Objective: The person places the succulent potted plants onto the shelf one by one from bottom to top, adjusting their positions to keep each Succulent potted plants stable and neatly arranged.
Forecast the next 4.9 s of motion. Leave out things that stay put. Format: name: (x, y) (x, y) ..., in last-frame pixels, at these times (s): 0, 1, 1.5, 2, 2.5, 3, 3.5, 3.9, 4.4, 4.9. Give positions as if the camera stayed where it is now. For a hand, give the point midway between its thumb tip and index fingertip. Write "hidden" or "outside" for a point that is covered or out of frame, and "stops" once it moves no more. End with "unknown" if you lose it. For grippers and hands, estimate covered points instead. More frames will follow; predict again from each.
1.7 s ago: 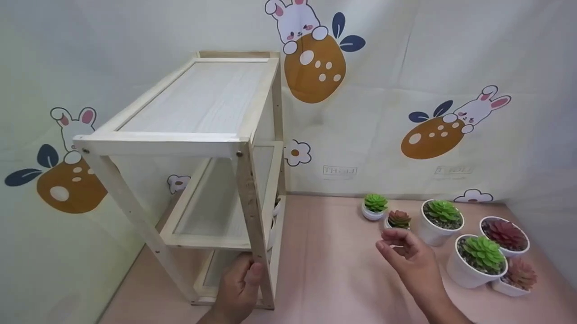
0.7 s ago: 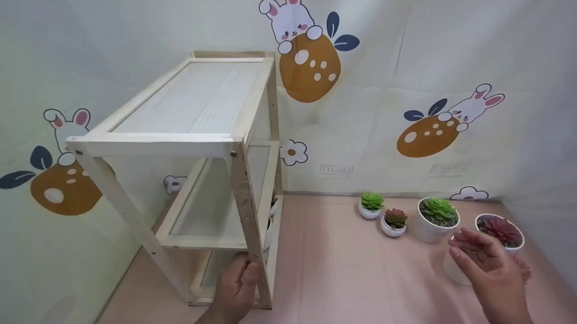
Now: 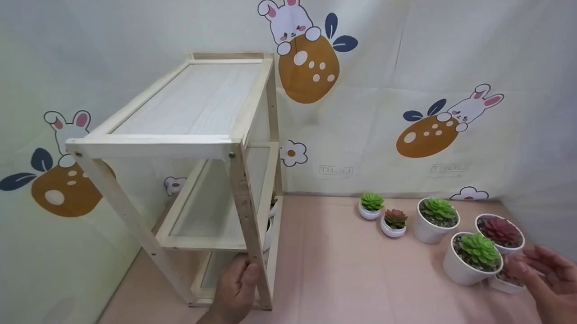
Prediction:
pink succulent in square white pot: (507, 277) (507, 277) (507, 277) (511, 275) (511, 274) (512, 274) (513, 275) (517, 275) (525, 275) (533, 273)
right hand: (522, 257) (539, 268) (517, 272) (508, 274) (505, 275) (503, 277) (504, 279) (510, 279) (519, 279) (532, 278)

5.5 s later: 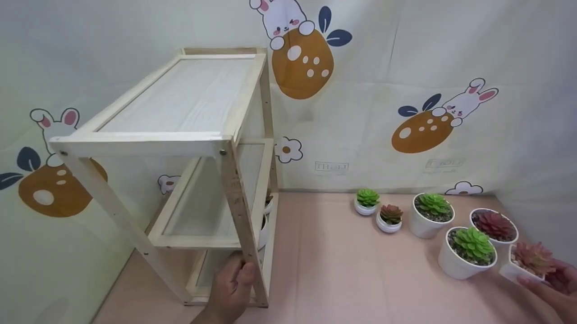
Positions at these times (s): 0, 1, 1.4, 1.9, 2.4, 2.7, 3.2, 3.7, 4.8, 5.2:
pink succulent in square white pot: (527, 265) (492, 265) (472, 262) (439, 258) (409, 250) (393, 247) (359, 242) (327, 246) (277, 258) (271, 260)
right hand: (524, 266) (486, 267) (467, 266) (436, 263) (406, 253) (390, 250) (357, 247) (325, 253) (277, 263) (268, 265)

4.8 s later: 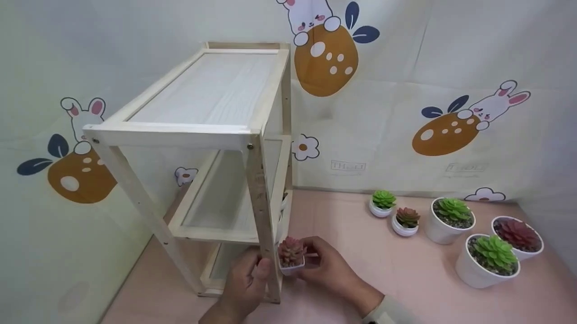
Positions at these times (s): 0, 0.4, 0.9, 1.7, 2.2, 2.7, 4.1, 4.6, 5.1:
pink succulent in square white pot: (290, 256) (285, 257) (282, 259) (278, 262) (277, 264) hidden hidden hidden hidden
right hand: (290, 260) (281, 262) (277, 263) (271, 265) (272, 268) (273, 271) (283, 271) (303, 265) (330, 258)

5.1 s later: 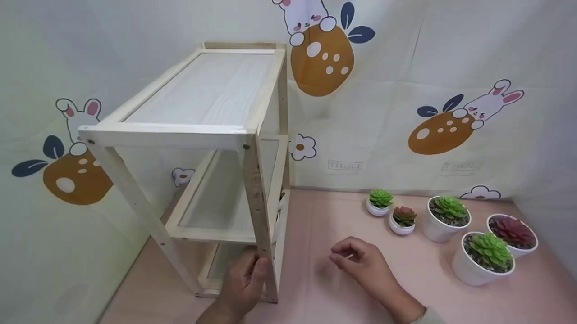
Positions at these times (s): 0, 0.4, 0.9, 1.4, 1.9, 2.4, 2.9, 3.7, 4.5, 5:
right hand: (328, 257) (356, 251) (393, 246) (430, 243) (472, 244) (505, 250) (505, 254) (488, 259) (485, 262) (482, 265)

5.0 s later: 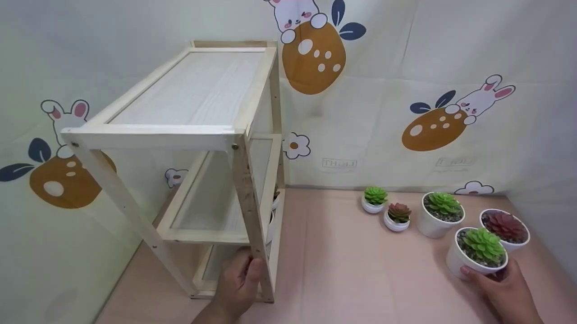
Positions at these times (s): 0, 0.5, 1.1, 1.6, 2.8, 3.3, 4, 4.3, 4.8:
bright green succulent in large round white pot: (476, 253) (477, 254) (477, 254) (479, 252) (474, 251) (464, 249) (438, 246) (426, 238) (404, 224)
right hand: (476, 260) (475, 260) (476, 259) (476, 257) (473, 256) (464, 255) (438, 251) (426, 243) (404, 226)

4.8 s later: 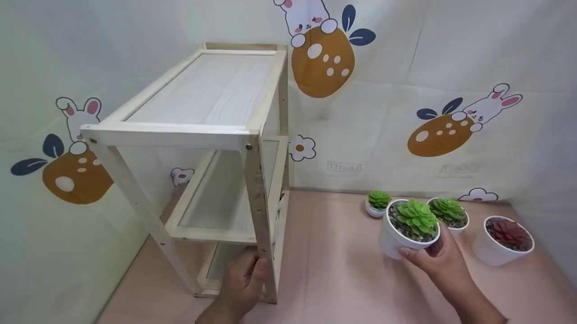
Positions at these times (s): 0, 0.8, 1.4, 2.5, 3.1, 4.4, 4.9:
bright green succulent in large round white pot: (409, 229) (368, 202) (342, 180) (308, 139) (301, 137) (287, 129) (282, 130)
right hand: (408, 231) (364, 205) (340, 182) (305, 144) (298, 142) (281, 138) (276, 140)

